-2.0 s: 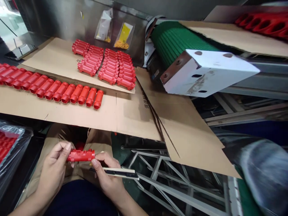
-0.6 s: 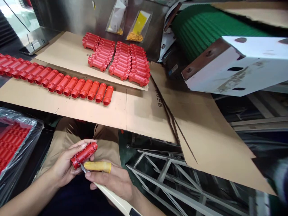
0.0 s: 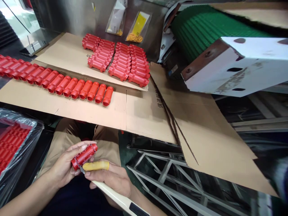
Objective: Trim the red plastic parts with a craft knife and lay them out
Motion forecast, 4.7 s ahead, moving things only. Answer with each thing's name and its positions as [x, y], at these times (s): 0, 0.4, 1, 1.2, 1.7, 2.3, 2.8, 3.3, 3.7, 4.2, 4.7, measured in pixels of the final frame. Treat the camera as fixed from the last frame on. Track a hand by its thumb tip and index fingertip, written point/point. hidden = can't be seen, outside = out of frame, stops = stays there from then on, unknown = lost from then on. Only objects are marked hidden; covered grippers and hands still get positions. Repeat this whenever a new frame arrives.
craft knife with cream handle: [115, 196] [107, 206] [115, 186] [116, 187] [118, 189] [113, 195] [124, 165] [112, 188] [111, 187] [113, 187] [114, 187]
red plastic tube part: [84, 156] [86, 157] [80, 147] [80, 148] [80, 149] [81, 150] [82, 150] [83, 153] [84, 153] stops
left hand: [88, 144]/[94, 142] [89, 146]/[96, 146] [78, 147]/[74, 142] [79, 148]/[75, 144] [79, 149]/[75, 143] [80, 147]/[76, 141] [81, 149]/[78, 141] [83, 153]/[80, 150] [86, 155]/[82, 152] stops
right hand: [91, 185]/[83, 178] [87, 192]/[78, 186] [101, 173]/[96, 159] [99, 169]/[95, 159] [99, 170]/[96, 161] [99, 172]/[92, 167] [104, 169]/[97, 164] [93, 166]/[90, 157] [93, 165]/[88, 157] [96, 166]/[91, 158] [95, 166]/[91, 158]

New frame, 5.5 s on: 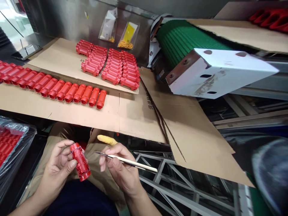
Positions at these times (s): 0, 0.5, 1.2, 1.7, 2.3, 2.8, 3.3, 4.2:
craft knife with cream handle: [128, 162] [117, 183] [105, 189] [123, 183] [117, 177] [116, 192] [118, 187] [109, 191]
red plastic tube part: [80, 161] [80, 160] [79, 157] [81, 160] [73, 156] [71, 157] [71, 159] [72, 160]
left hand: [76, 157]/[72, 143] [78, 157]/[73, 140] [80, 158]/[73, 144] [77, 157]/[75, 141] [78, 158]/[75, 149] [78, 158]/[74, 149] [78, 158]/[72, 151] [80, 160]/[74, 153]
right hand: [111, 159]/[105, 154] [93, 167]/[88, 158] [90, 170]/[84, 162] [100, 161]/[96, 157] [93, 162]/[91, 159] [93, 172]/[88, 165] [93, 170]/[91, 166] [94, 170]/[89, 159]

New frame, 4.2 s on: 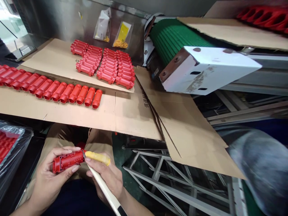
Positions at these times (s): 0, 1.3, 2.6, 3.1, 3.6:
craft knife with cream handle: [105, 190] [115, 178] hidden [103, 105] [103, 100]
red plastic tube part: [68, 161] [74, 156] hidden [104, 95] [105, 98]
red plastic tube part: [77, 51] [77, 51] [66, 41] [85, 157] [74, 157]
left hand: [77, 160]/[70, 154] [76, 157]/[70, 145] [70, 46]/[67, 49] [82, 155]/[89, 149] [74, 157]/[81, 152]
right hand: [91, 169]/[85, 159] [96, 162]/[91, 155] unknown

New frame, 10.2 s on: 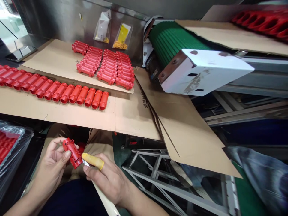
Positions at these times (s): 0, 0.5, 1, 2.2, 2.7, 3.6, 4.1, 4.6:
craft knife with cream handle: [104, 197] [118, 183] [104, 190] [122, 156] [113, 188] [110, 189] [120, 199] [106, 190]
red plastic tube part: [72, 152] [73, 153] [75, 158] [75, 165] [67, 153] [67, 157] [69, 153] [67, 162]
left hand: [72, 149]/[67, 141] [71, 153]/[66, 145] [76, 159]/[72, 155] [75, 153]/[79, 145] [75, 155]/[72, 145] [75, 159]/[69, 150] [77, 155]/[70, 152] [77, 162]/[68, 155]
right hand: [89, 174]/[82, 172] [96, 187]/[89, 183] [84, 169]/[78, 162] [96, 151]/[93, 152] [94, 167]/[87, 159] [90, 170]/[86, 165] [88, 191]/[85, 187] [89, 171]/[85, 162]

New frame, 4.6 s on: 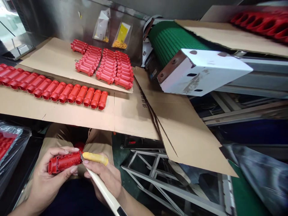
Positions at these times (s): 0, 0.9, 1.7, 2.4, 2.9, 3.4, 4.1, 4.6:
craft knife with cream handle: [105, 191] [128, 164] [121, 165] [111, 108] [121, 121] [140, 146] [112, 159] [113, 154]
red plastic tube part: [65, 162] [65, 159] [71, 155] [111, 101] [110, 103] stops
red plastic tube part: [78, 48] [78, 48] [78, 48] [78, 48] [83, 46] [76, 145] [80, 156] [82, 154]
left hand: [76, 162]/[66, 156] [73, 162]/[66, 151] [76, 159]/[70, 146] [68, 57]/[68, 57] [91, 48]/[88, 46] [71, 153]/[72, 137] [76, 161]/[73, 153] [76, 152]/[73, 153]
right hand: [88, 171]/[83, 163] [107, 149]/[104, 145] [104, 151]/[99, 166] [109, 106]/[110, 103] unknown

